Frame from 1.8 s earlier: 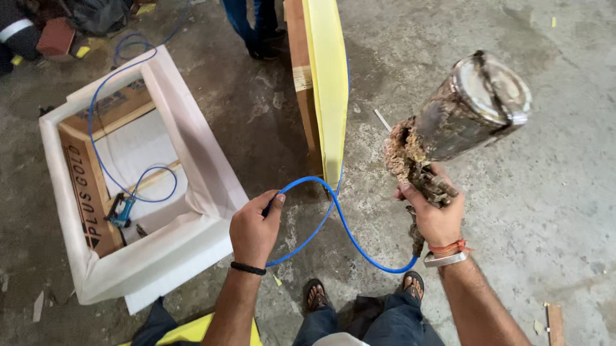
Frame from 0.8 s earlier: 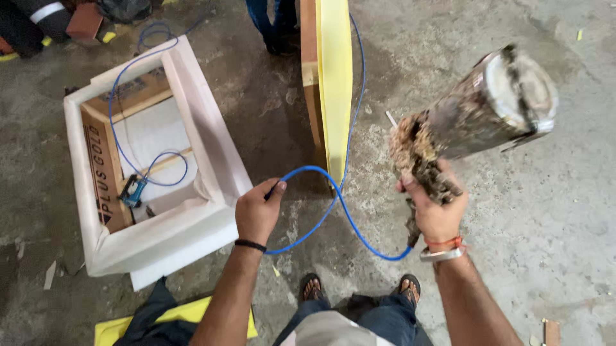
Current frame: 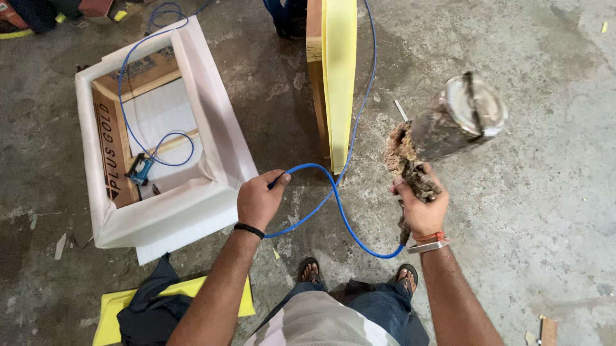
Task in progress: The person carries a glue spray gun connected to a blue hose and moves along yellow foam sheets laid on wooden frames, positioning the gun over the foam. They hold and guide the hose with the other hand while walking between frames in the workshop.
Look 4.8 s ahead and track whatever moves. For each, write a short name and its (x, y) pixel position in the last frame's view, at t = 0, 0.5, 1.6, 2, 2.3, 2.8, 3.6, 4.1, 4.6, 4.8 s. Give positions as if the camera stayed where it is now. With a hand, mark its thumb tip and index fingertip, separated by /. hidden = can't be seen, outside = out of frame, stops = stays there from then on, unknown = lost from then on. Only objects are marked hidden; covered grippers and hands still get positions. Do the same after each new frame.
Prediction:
glue-crusted spray gun with metal canister: (433, 137) (437, 139) (421, 144) (415, 154) (404, 166) (412, 177) (426, 168) (406, 184) stops
blue spray gun air hose: (333, 184) (334, 182) (333, 189) (333, 198) (326, 200) (329, 204) (333, 194) (332, 206) stops
left hand: (289, 175)/(283, 173) (289, 178)/(283, 176) (288, 182)/(282, 179) (291, 195)/(286, 194) (287, 194)/(281, 193) (283, 202)/(278, 201) (284, 191)/(279, 190) (298, 205)/(292, 205) stops
right hand: (399, 180)/(406, 170) (400, 179)/(409, 168) (395, 187)/(403, 173) (392, 193)/(399, 182) (383, 202)/(390, 192) (386, 206)/(391, 201) (392, 200)/(399, 192) (381, 213)/(386, 207) stops

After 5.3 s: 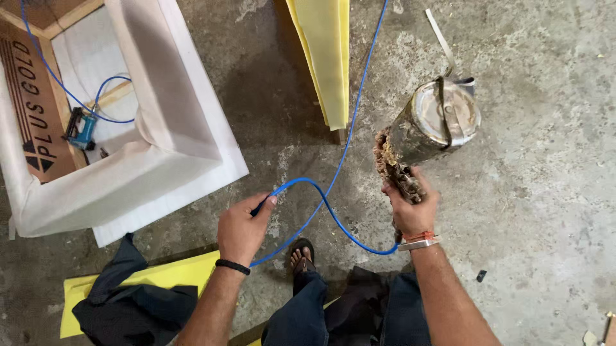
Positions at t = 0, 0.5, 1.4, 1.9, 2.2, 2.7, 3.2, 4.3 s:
glue-crusted spray gun with metal canister: (414, 142) (398, 139) (468, 125) (544, 124) outside hidden outside hidden
blue spray gun air hose: (321, 192) (316, 194) (295, 197) (248, 221) (221, 201) (487, 135) (312, 219) (130, 32)
left hand: (274, 199)/(268, 195) (278, 199)/(272, 194) (203, 210)/(197, 201) (81, 208)/(111, 199) (35, 136)/(61, 130) (315, 137)/(311, 160) (258, 137)/(237, 148) outside
right hand: (388, 184)/(396, 172) (379, 177)/(394, 160) (421, 198)/(442, 166) (422, 243)/(490, 192) (417, 273)/(517, 194) unknown

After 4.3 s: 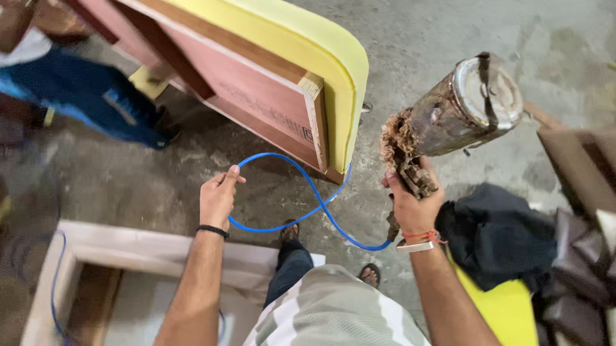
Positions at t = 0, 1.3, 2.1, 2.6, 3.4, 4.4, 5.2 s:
glue-crusted spray gun with metal canister: (435, 128) (388, 181) (371, 188) (365, 184) (395, 172) (437, 100) (410, 95)
blue spray gun air hose: (306, 176) (304, 195) (301, 200) (298, 205) (301, 194) (319, 162) (306, 149)
left hand: (235, 168)/(242, 183) (264, 177)/(262, 188) (274, 191)/(270, 200) (272, 200)/(269, 208) (251, 191)/(255, 202) (248, 159)/(257, 173) (242, 140)/(250, 154)
right hand: (389, 171)/(401, 157) (361, 208)/(373, 196) (352, 212)/(366, 202) (349, 207)/(361, 197) (365, 203)/(374, 193) (387, 154)/(401, 142) (349, 147)/(362, 135)

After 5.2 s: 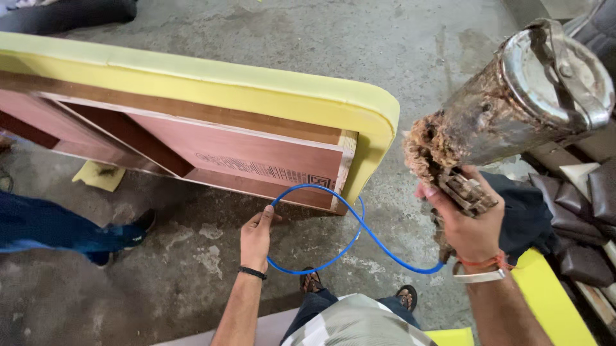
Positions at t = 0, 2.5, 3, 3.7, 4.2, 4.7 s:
glue-crusted spray gun with metal canister: (481, 128) (263, 86) (67, 58) (23, 69) (209, 193) (339, 182)
blue spray gun air hose: (339, 197) (147, 104) outside (27, 166) (127, 223) (216, 210)
left hand: (271, 209)/(281, 220) outside outside outside outside (110, 195)/(105, 185)
right hand: (429, 189)/(437, 174) (234, 109)/(241, 99) (38, 81)/(48, 73) outside/(13, 78) (173, 208)/(189, 198) (283, 214)/(308, 198)

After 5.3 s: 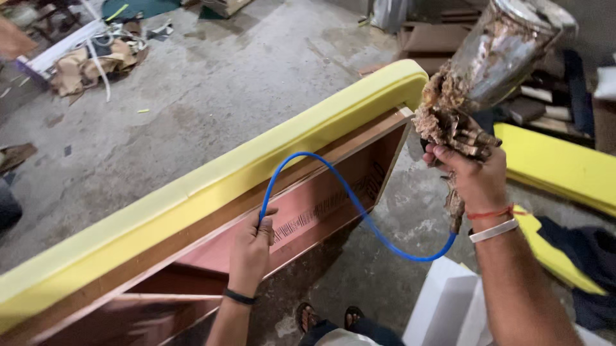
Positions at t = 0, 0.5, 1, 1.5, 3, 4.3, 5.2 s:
glue-crusted spray gun with metal canister: (478, 85) (491, 44) (492, 34) (470, 47) (405, 74) (342, 88) (370, 83)
blue spray gun air hose: (327, 164) (356, 151) (364, 158) (351, 160) (308, 185) (272, 203) (279, 207)
left hand: (273, 217)/(275, 209) (298, 191)/(293, 184) (308, 204)/(299, 198) (293, 208)/(286, 200) (253, 232)/(248, 223) (215, 265)/(210, 257) (217, 274)/(211, 263)
right hand: (437, 145)/(438, 127) (463, 105)/(463, 80) (468, 96)/(463, 76) (448, 113)/(442, 93) (393, 144)/(387, 122) (346, 159)/(336, 135) (367, 148)/(362, 135)

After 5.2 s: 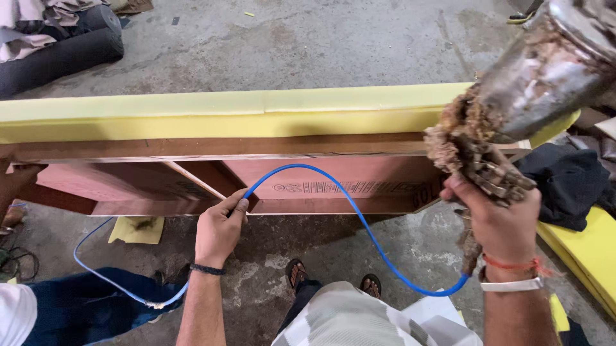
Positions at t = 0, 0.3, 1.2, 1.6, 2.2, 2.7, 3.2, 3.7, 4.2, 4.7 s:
glue-crusted spray gun with metal canister: (508, 108) (430, 92) (359, 86) (308, 88) (359, 108) (395, 101) (311, 100) (282, 140) (262, 124) (241, 124)
blue spray gun air hose: (327, 175) (305, 174) (261, 173) (236, 174) (242, 181) (267, 173) (210, 169) (203, 187) (197, 184) (187, 187)
left hand: (245, 202)/(245, 190) (227, 205)/(226, 193) (185, 210)/(185, 199) (159, 215)/(159, 203) (167, 221)/(169, 209) (193, 205)/(193, 195) (133, 190)/(133, 183) (131, 180)/(135, 175) (121, 185)/(127, 177) (114, 191)/(120, 182)
right hand: (455, 174)/(458, 157) (393, 166)/(394, 140) (334, 158)/(335, 135) (292, 159)/(293, 138) (337, 161)/(342, 143) (368, 165)/(372, 139) (292, 165)/(292, 144) (248, 199)/(259, 173) (229, 193)/(242, 166) (214, 197)/(223, 171)

